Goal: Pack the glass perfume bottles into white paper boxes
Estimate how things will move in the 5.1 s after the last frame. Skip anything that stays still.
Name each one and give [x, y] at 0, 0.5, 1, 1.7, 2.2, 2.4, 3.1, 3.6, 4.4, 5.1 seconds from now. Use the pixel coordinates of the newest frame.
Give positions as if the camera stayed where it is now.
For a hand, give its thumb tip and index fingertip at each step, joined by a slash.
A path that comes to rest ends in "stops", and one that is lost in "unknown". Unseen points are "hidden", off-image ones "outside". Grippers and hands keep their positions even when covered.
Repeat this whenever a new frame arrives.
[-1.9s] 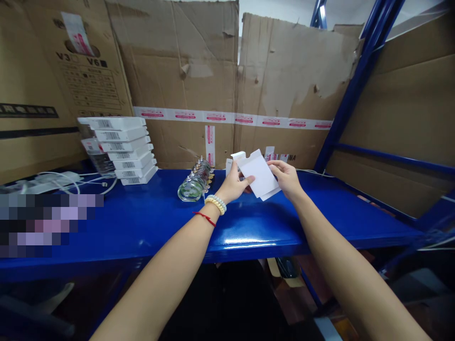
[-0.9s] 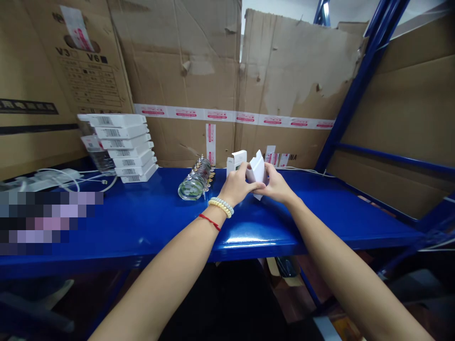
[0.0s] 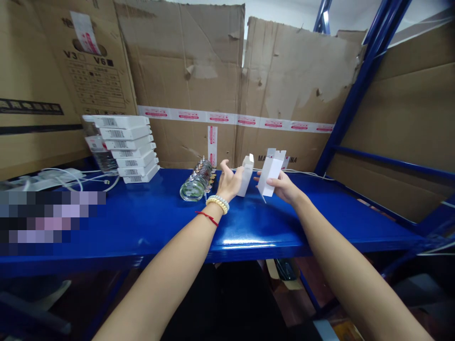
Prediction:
white paper box: [245, 176] [249, 179] [253, 176] [259, 179] [259, 181] [260, 181] [260, 180] [256, 177] [254, 184] [255, 184]
white folded cardboard insert: [271, 173] [274, 175] [287, 166] [287, 164] [281, 165] [282, 165] [279, 163] [265, 167] [256, 168] hidden
left hand: [241, 168]/[228, 160] [254, 182]/[239, 163] [248, 182]/[245, 175] [259, 191]/[256, 180] [259, 193]/[257, 182] [261, 193]/[258, 182] [261, 193]/[258, 182] [258, 189]/[250, 173] [251, 186]/[248, 173] [253, 187]/[247, 170]
right hand: [265, 181]/[262, 171] [270, 180]/[260, 173] [288, 164]/[270, 164] [276, 167]/[278, 162] [268, 170]/[283, 162] [269, 170]/[284, 161] [264, 173]/[279, 157] [255, 177]/[265, 165] [264, 171]/[265, 167] [266, 169]/[268, 178]

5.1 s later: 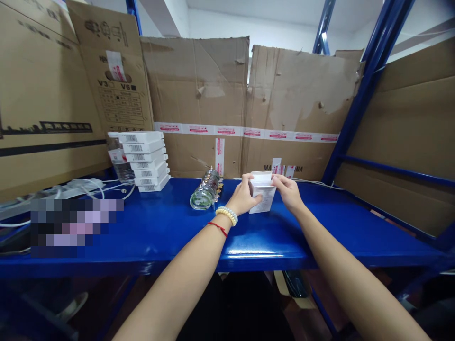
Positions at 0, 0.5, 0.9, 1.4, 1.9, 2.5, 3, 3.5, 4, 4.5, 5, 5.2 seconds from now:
white paper box: [262, 194] [260, 194] [260, 194] [260, 194] [263, 189] [269, 170] [205, 123] [96, 98] [115, 102] [134, 114] [142, 128] [141, 128]
left hand: [259, 197]/[253, 180] [258, 194]/[250, 181] [259, 194]/[250, 178] [262, 206]/[258, 190] [260, 205]/[251, 180] [264, 191]/[251, 166] [205, 151]/[178, 123] [110, 120]/[66, 107] [125, 119]/[87, 110] [140, 122]/[114, 113] [147, 133]/[121, 123] [148, 133]/[120, 123]
right hand: [272, 180]/[274, 188] [264, 185]/[272, 179] [268, 180]/[269, 182] [270, 179]/[273, 187] [269, 185]/[275, 181] [286, 171]/[285, 171] [282, 175]/[279, 170] [262, 190]/[258, 185] [259, 195]/[255, 188] [257, 199]/[254, 191] [256, 199]/[254, 195] [256, 199]/[254, 196]

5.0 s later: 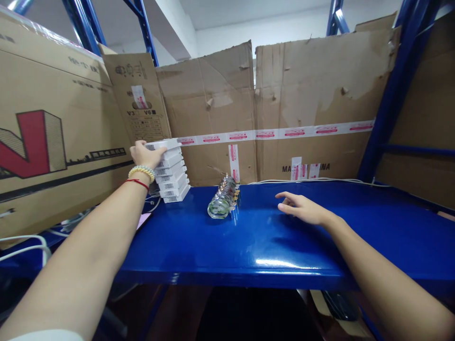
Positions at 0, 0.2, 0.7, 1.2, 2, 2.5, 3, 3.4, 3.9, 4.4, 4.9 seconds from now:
left hand: [166, 149]/[146, 144] [167, 149]/[145, 144] [167, 145]/[138, 138] [190, 168]/[188, 166] [208, 197]/[205, 208] [198, 184]/[203, 190] [192, 188]/[194, 186] [198, 183]/[201, 186] [203, 188]/[206, 186] [205, 189]/[205, 194] [173, 168]/[158, 166]
right hand: [276, 205]/[274, 200] [276, 206]/[274, 201] [276, 206]/[274, 203] [276, 209]/[277, 204] [282, 207]/[283, 204] [284, 205]/[287, 204] [271, 223]/[266, 213] [272, 220]/[269, 212] [261, 200]/[259, 199] [260, 198]/[256, 196] [256, 203]/[255, 202]

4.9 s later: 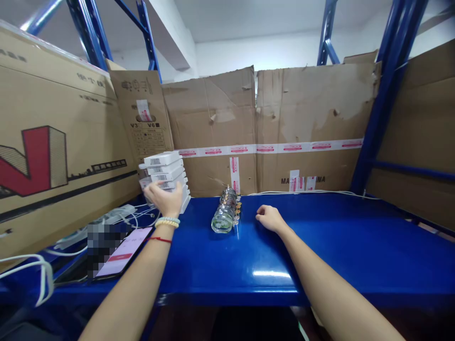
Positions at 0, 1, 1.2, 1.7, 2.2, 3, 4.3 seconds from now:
white paper box: [162, 158] [191, 157] [232, 170] [265, 187] [260, 190] [279, 197] [274, 202]
left hand: [178, 183]/[164, 181] [196, 174]/[173, 163] [229, 193]/[212, 174] [253, 211]/[252, 191] [250, 211]/[247, 189] [215, 224]/[213, 217] [215, 230]/[212, 220]
right hand: [258, 217]/[256, 215] [252, 205]/[253, 201] [251, 198]/[249, 197] [266, 193]/[266, 188] [260, 201]/[261, 190] [275, 208]/[287, 199] [237, 233]/[234, 225]

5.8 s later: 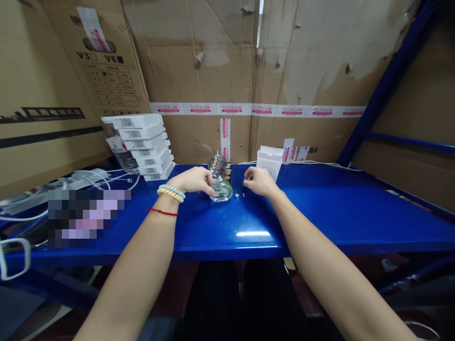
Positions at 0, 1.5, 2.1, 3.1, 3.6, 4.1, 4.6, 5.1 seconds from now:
round glass perfume bottle: [221, 191] [235, 190] [236, 190] stops
small spray pump with tube: [237, 196] [234, 177] [236, 176] [235, 181] [236, 177] [236, 177] [237, 177] hidden
silver perfume cap: hidden hidden hidden hidden hidden [247, 182] [244, 167] [239, 176]
left hand: [216, 198]/[210, 188] [231, 193]/[226, 187] [234, 194]/[229, 185] [232, 194]/[229, 186] [233, 194]/[228, 185] [236, 196]/[228, 189] [236, 195]/[229, 191] [239, 194]/[231, 192]
right hand: [246, 182]/[244, 180] [236, 176]/[236, 178] [236, 177]/[236, 169] [235, 185]/[244, 182] [252, 177]/[246, 168] [247, 186]/[241, 183] [246, 167]/[248, 160] [240, 174]/[238, 170]

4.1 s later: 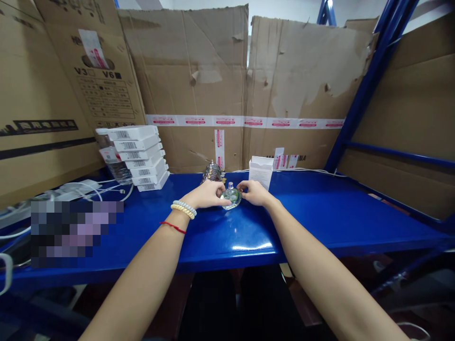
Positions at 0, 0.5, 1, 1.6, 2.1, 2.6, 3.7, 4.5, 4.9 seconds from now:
white paper box: [261, 171] [261, 171] [261, 171] [261, 171] [261, 171] [265, 172] [260, 182] stops
round glass perfume bottle: [231, 198] [232, 197] [234, 198] [234, 199] [253, 204] [297, 193] [305, 192] [305, 192] [297, 192]
silver perfume cap: [241, 190] [238, 176] [234, 185] [233, 187] [255, 193] [302, 181] stops
left hand: [231, 204]/[223, 197] [231, 203]/[224, 200] [234, 202]/[226, 200] [234, 202]/[226, 200] [238, 204]/[236, 198] [265, 184]/[254, 166] [251, 176]/[241, 165] [257, 182]/[249, 168] [258, 183]/[247, 170]
right hand: [241, 194]/[236, 191] [240, 176]/[241, 169] [235, 183]/[233, 179] [235, 194]/[233, 184] [255, 211]/[250, 201] [294, 195]/[295, 190] [267, 176]/[273, 173] [273, 174]/[271, 172] [298, 186]/[304, 173]

